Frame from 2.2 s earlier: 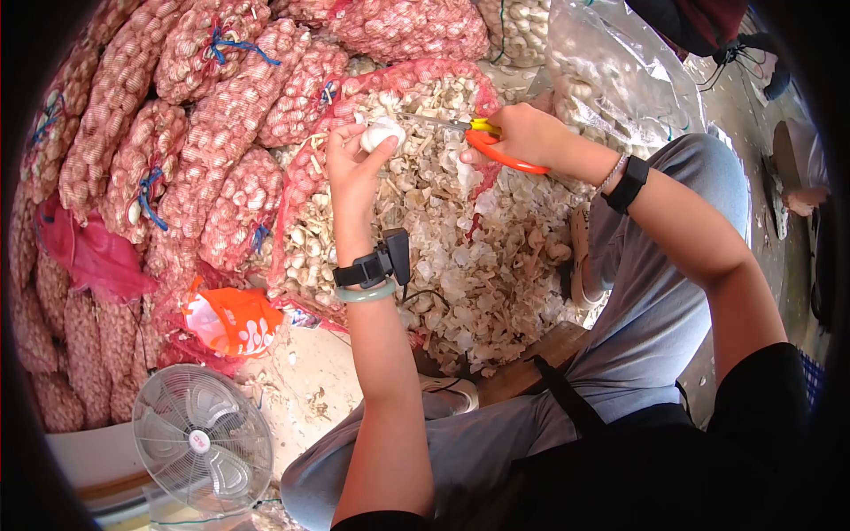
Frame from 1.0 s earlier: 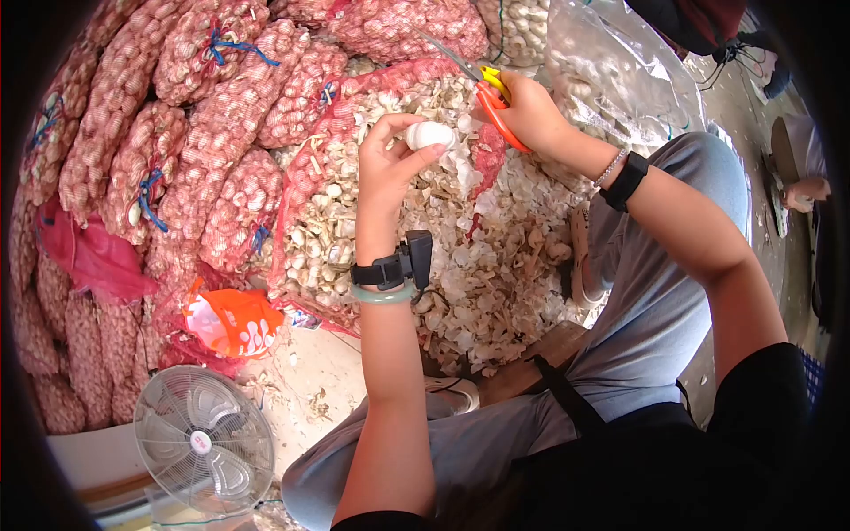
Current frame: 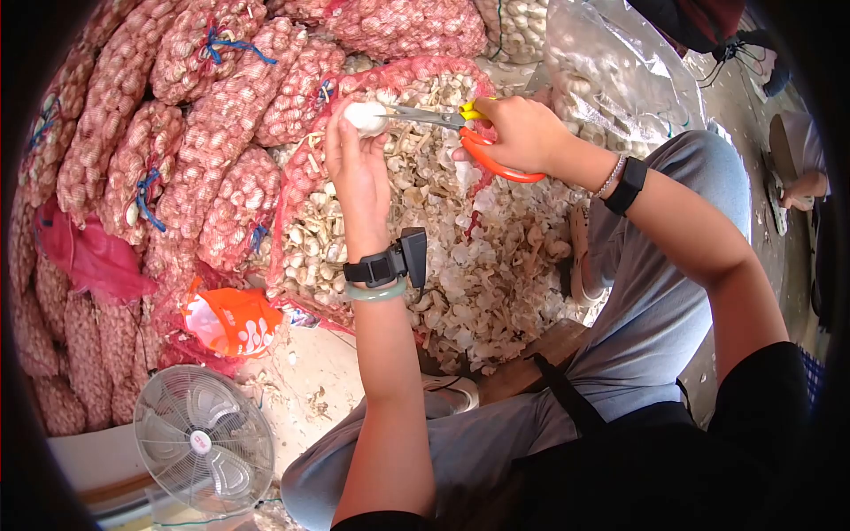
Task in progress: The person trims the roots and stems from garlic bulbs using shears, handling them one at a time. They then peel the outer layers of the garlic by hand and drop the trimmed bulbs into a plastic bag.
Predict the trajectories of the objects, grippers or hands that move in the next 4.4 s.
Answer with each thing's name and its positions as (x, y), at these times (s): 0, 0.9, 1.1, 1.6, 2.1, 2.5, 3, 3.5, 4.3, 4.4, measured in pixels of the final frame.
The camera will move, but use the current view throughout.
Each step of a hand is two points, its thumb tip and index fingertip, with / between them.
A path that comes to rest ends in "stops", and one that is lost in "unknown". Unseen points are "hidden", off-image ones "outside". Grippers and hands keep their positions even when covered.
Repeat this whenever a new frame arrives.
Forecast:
white garlic bulb: (367, 118) (368, 119) (367, 118) (370, 120) (373, 119) (370, 121) (367, 126) (363, 130) (439, 134) (441, 134)
left hand: (340, 121)/(348, 100) (343, 122)/(353, 99) (341, 121)/(351, 100) (346, 120)/(355, 99) (347, 121)/(359, 102) (346, 124)/(353, 103) (346, 124)/(350, 101) (384, 133)/(355, 104) (460, 151)/(445, 119) (462, 150)/(448, 119)
right hand: (456, 157)/(489, 124) (450, 157)/(486, 137) (454, 160)/(484, 119) (453, 155)/(488, 130) (458, 150)/(487, 101) (455, 150)/(489, 124) (461, 149)/(483, 102) (462, 142)/(483, 109) (464, 137)/(461, 109) (464, 134)/(464, 109)

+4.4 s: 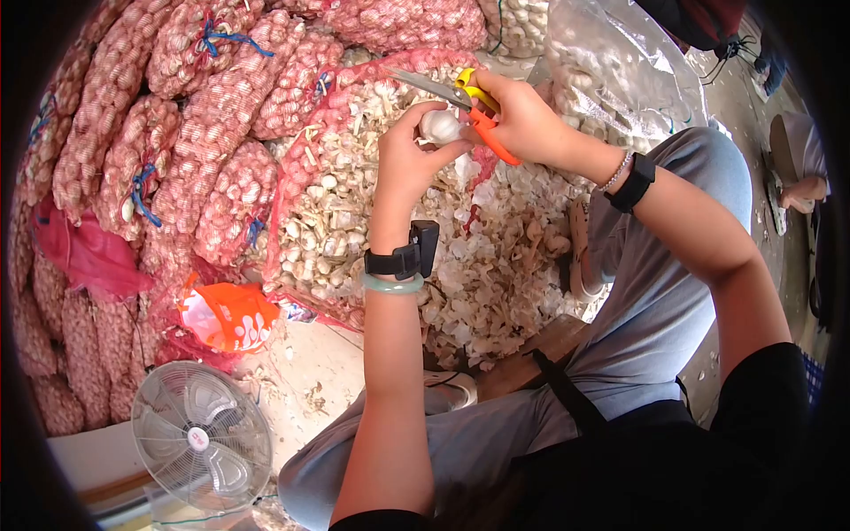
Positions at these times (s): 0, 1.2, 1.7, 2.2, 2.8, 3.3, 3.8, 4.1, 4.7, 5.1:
white garlic bulb: (441, 126) (375, 120) (382, 121) (380, 121) (384, 123) (378, 124) (436, 129) (445, 134) (404, 120) (369, 123)
left hand: (463, 142)/(448, 111) (398, 120)/(378, 96) (411, 126)/(385, 110) (412, 127)/(385, 102) (412, 131)/(391, 104) (408, 128)/(385, 104) (458, 141)/(444, 118) (472, 146)/(455, 124) (436, 124)/(399, 102) (396, 119)/(356, 108)
right hand: (465, 125)/(465, 100) (469, 131)/(485, 82) (468, 139)/(488, 91) (464, 147)/(491, 103) (468, 147)/(485, 91) (460, 142)/(486, 105) (455, 136)/(474, 104) (464, 121)/(476, 107) (461, 140)/(484, 88) (468, 141)/(485, 87)

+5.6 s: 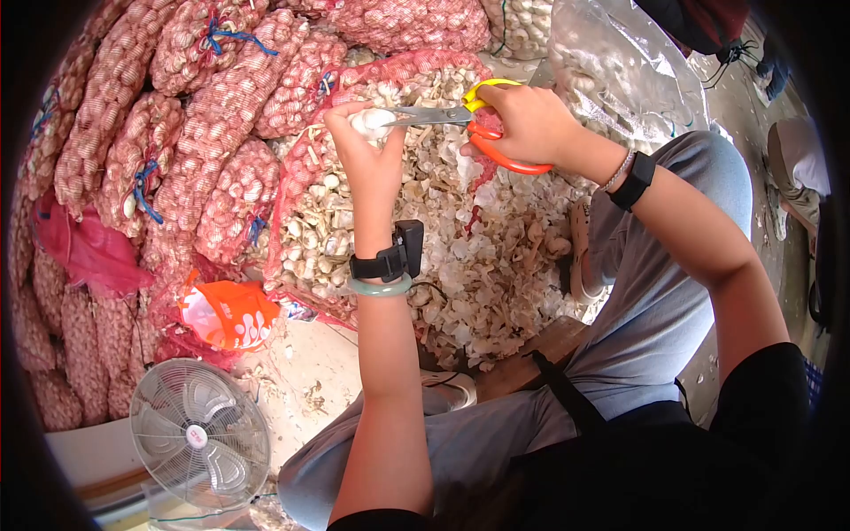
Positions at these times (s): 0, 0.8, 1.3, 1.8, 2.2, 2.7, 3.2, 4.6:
white garlic bulb: (373, 123) (373, 125) (403, 123) (455, 133) (433, 123) (378, 132) (378, 138) (452, 139)
shears with yellow and orange handles: (470, 115) (469, 118) (470, 91) (475, 78) (483, 75) (464, 118) (470, 125) (467, 119)
left hand: (399, 124)/(361, 106) (409, 125)/(359, 104) (430, 125)/(389, 103) (472, 143)/(445, 113) (464, 133)/(423, 104) (346, 119)/(363, 115) (353, 122)/(351, 114) (421, 113)/(420, 112)
right hand: (465, 149)/(488, 101) (461, 152)/(493, 128) (454, 130)/(483, 111) (466, 108)/(477, 101) (470, 98)/(494, 91) (466, 151)/(483, 100) (467, 150)/(490, 115) (462, 135)/(458, 108)

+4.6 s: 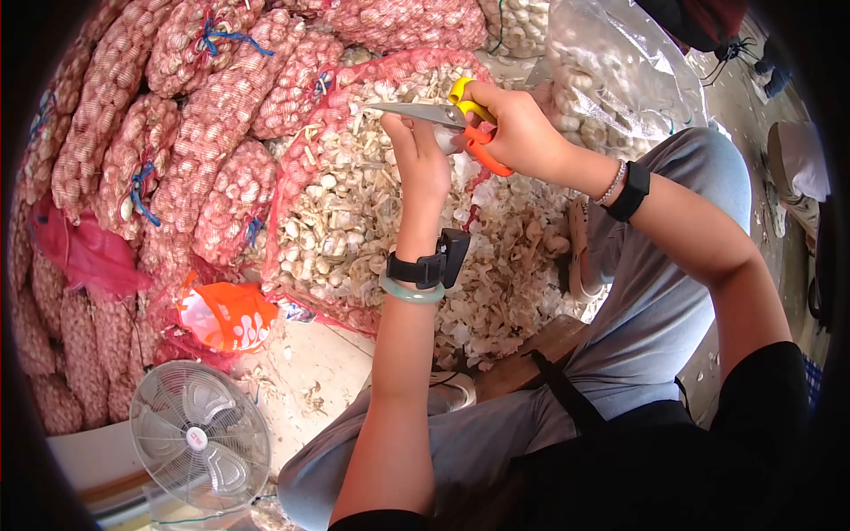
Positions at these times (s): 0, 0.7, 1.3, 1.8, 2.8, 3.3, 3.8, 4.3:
white garlic bulb: (449, 138) (451, 141) (446, 136) (442, 133) (367, 140) stops
shears with yellow and orange handles: (464, 118) (461, 121) (475, 96) (480, 77) (459, 119) (460, 124) (461, 119) (460, 129)
left hand: (417, 113)/(416, 111) (423, 117)/(422, 113) (415, 114)/(413, 112) (408, 107)/(409, 103) (324, 123)/(371, 113) (327, 122)/(370, 120) (322, 120)/(366, 113) (318, 128)/(361, 117)
right hand: (459, 135)/(455, 107) (454, 139)/(463, 111) (457, 128)/(461, 107) (467, 102)/(485, 82) (460, 148)/(476, 95) (464, 148)/(478, 111) (455, 155)/(479, 106) (454, 165)/(479, 119)

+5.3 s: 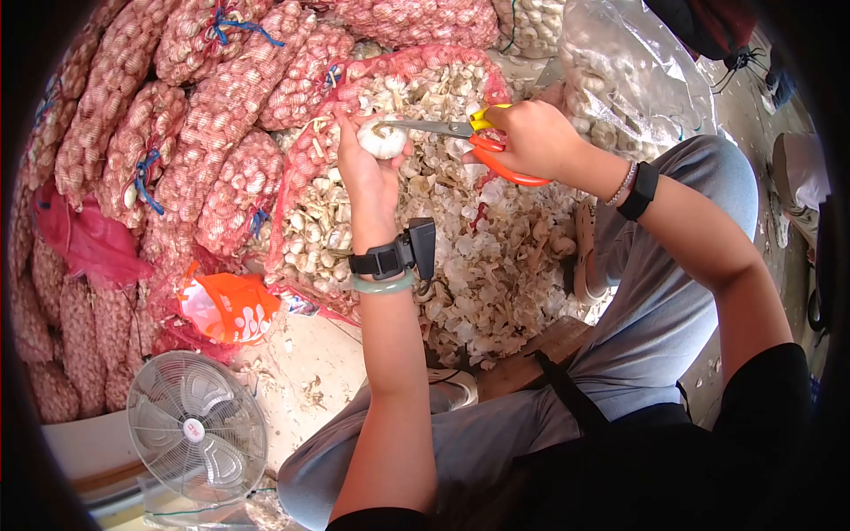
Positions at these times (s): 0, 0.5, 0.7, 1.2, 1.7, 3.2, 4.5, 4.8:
white garlic bulb: (382, 138) (382, 142) (394, 149) (400, 149) (397, 145) (416, 152) (544, 101) (585, 88)
shears with yellow and orange handles: (473, 130) (471, 119) (471, 125) (474, 119) (474, 119) (476, 124) (570, 96) (605, 61)
left hand: (335, 119)/(375, 116) (340, 116)/(381, 116) (358, 113)/(402, 123) (369, 112)/(412, 123) (364, 113)/(403, 120) (386, 110)/(441, 132) (562, 109)/(550, 96) (587, 103)/(568, 81)
right hand: (473, 158)/(499, 131) (473, 148)/(489, 99) (480, 150)/(485, 99) (484, 137)/(485, 90) (489, 133)/(488, 94) (482, 151)/(484, 100) (569, 138)/(572, 99) (605, 130)/(597, 75)

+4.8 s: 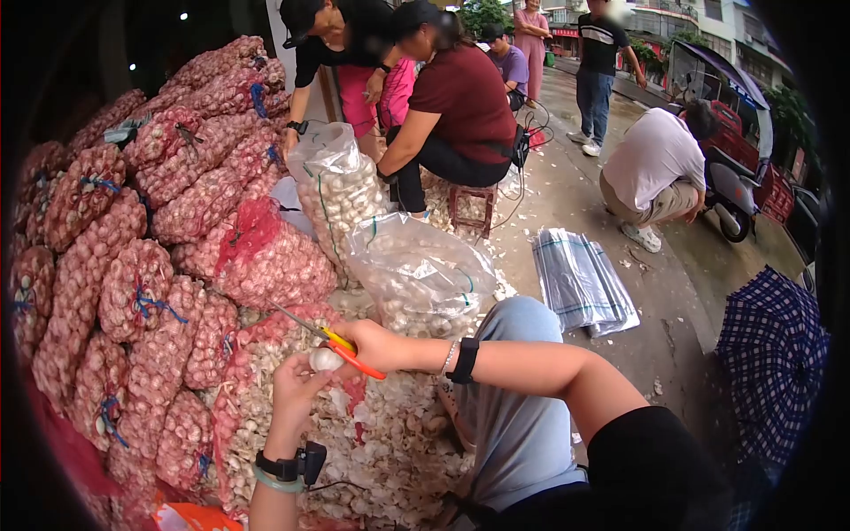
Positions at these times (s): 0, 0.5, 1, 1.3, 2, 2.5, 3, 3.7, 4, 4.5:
white garlic bulb: (325, 360) (356, 339) (358, 366) (354, 368) (360, 357) (329, 355) (324, 355) (323, 352) (321, 353) (328, 355)
shears with yellow and orange handles: (328, 340) (372, 302) (382, 332) (376, 334) (392, 333) (381, 325) (365, 335) (364, 339) (366, 340) (372, 313)
left hand: (329, 368)/(322, 356) (332, 365)/(329, 358) (345, 369)/(339, 364) (340, 370)/(333, 360) (381, 365)/(361, 337) (349, 368)/(331, 337) (343, 370)/(323, 340) (341, 365)/(320, 336) (341, 368)/(320, 337) (345, 367)/(329, 343)
right hand: (337, 381)/(330, 348) (355, 347)/(360, 336) (358, 371)/(359, 362) (354, 372)/(354, 365) (369, 348)/(367, 351) (380, 378)/(395, 321) (379, 383)/(381, 320) (369, 382)/(382, 329) (368, 374)/(381, 329) (364, 350)/(397, 324)

